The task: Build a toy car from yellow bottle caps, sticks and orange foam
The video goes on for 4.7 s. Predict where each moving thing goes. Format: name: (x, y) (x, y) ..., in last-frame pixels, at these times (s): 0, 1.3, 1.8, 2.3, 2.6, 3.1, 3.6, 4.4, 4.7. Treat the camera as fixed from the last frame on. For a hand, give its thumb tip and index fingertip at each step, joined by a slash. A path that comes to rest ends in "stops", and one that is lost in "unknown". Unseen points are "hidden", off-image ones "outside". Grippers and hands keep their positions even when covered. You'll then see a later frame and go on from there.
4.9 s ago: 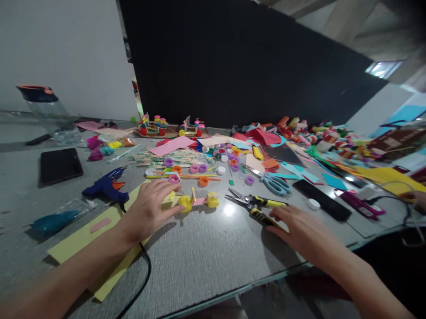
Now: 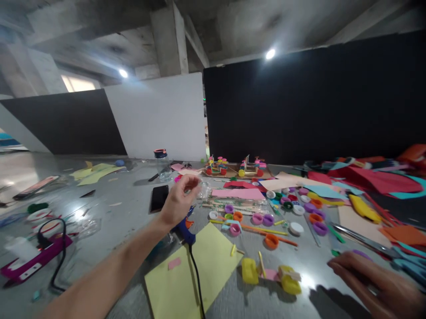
clear plastic bag of orange foam clay: (198, 181) (198, 181) (198, 181) hidden hidden hidden (222, 167) (254, 293) (248, 301)
bag of yellow foam clay: hidden hidden (189, 176) hidden hidden hidden hidden (183, 198) (183, 198)
left hand: (203, 187)/(202, 180) (194, 181)/(192, 177) (193, 176)/(190, 174) unknown

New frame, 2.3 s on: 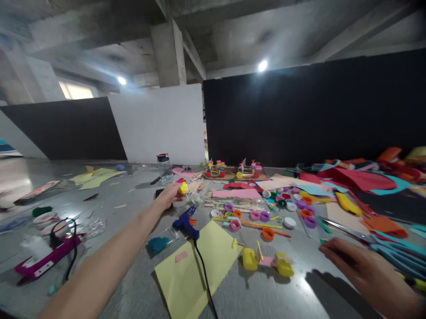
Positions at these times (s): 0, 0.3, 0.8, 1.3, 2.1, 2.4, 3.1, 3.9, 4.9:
clear plastic bag of orange foam clay: hidden hidden hidden (220, 167) (251, 262) (251, 275) (279, 299) (271, 294) (268, 292)
right hand: (321, 249)/(323, 259) (318, 251)/(319, 258) (321, 247)/(325, 258) (325, 243)/(327, 248) (263, 265)/(267, 274) (271, 279)/(263, 269) (278, 279)/(266, 271) (265, 290)/(256, 300) (261, 276)/(257, 292)

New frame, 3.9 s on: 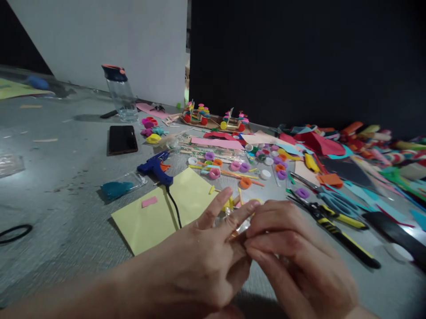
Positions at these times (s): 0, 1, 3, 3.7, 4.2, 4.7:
left hand: (245, 286)/(254, 256) (247, 295)/(253, 273) outside (224, 299)/(260, 305) unknown
right hand: (255, 242)/(247, 256) (259, 231)/(253, 251) unknown

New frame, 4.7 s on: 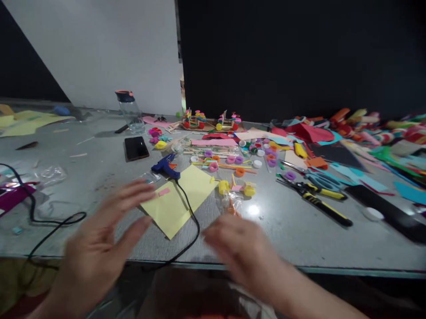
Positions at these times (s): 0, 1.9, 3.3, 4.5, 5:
clear plastic bag of orange foam clay: (232, 207) (228, 219) (215, 202) (219, 207) (222, 207)
right hand: (209, 248)/(198, 244) (231, 218)/(228, 226) (214, 203)/(214, 203) (217, 199)/(217, 209) (226, 200)/(227, 206)

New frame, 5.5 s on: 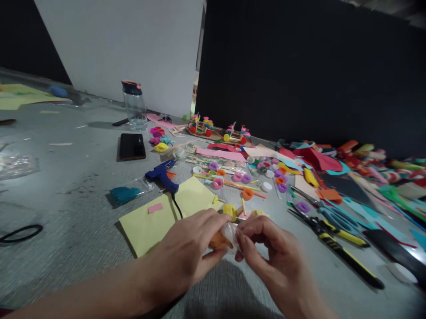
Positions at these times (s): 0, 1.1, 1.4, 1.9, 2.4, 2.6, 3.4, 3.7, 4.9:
clear plastic bag of orange foam clay: (223, 238) (218, 246) (220, 246) (219, 237) (229, 226) (230, 226) (231, 231) (228, 233) (236, 229)
left hand: (219, 248)/(234, 220) (217, 248)/(226, 225) (217, 255)/(232, 217) (218, 250)/(227, 226) (222, 240)/(217, 219) (223, 236)/(216, 224) (220, 239)/(233, 241) (221, 236)/(231, 239) (221, 230)/(229, 229)
right hand: (241, 236)/(241, 244) (219, 255)/(219, 258) (219, 256)/(218, 258) (228, 247)/(220, 238) (237, 237)/(237, 243) (240, 235)/(239, 241) (232, 237)/(227, 231) (230, 239)/(230, 234) (238, 235)/(241, 238)

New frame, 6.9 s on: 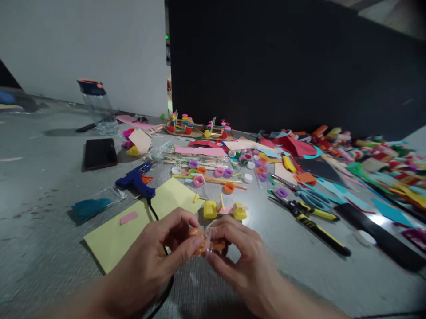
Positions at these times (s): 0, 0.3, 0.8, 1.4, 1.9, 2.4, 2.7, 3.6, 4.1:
clear plastic bag of orange foam clay: (202, 241) (197, 238) (201, 237) (199, 226) (182, 219) (181, 215) (196, 230) (188, 257) (181, 231)
piece of orange foam clay: hidden hidden hidden (231, 232) (258, 206) (232, 236) (231, 235) (223, 242) (230, 217)
left hand: (197, 235)/(195, 233) (194, 238)/(193, 236) (199, 242)/(195, 233) (195, 219)/(185, 213) (184, 204)/(178, 205) (186, 201)/(176, 201) (197, 224)/(192, 212) (205, 235)/(198, 247) (188, 192)/(200, 187)
right hand: (208, 251)/(207, 248) (202, 254)/(197, 244) (206, 253)/(209, 247) (222, 237)/(225, 237) (267, 203)/(261, 202) (214, 244)/(227, 237) (211, 236)/(224, 239) (210, 243)/(216, 248) (242, 204)/(230, 211)

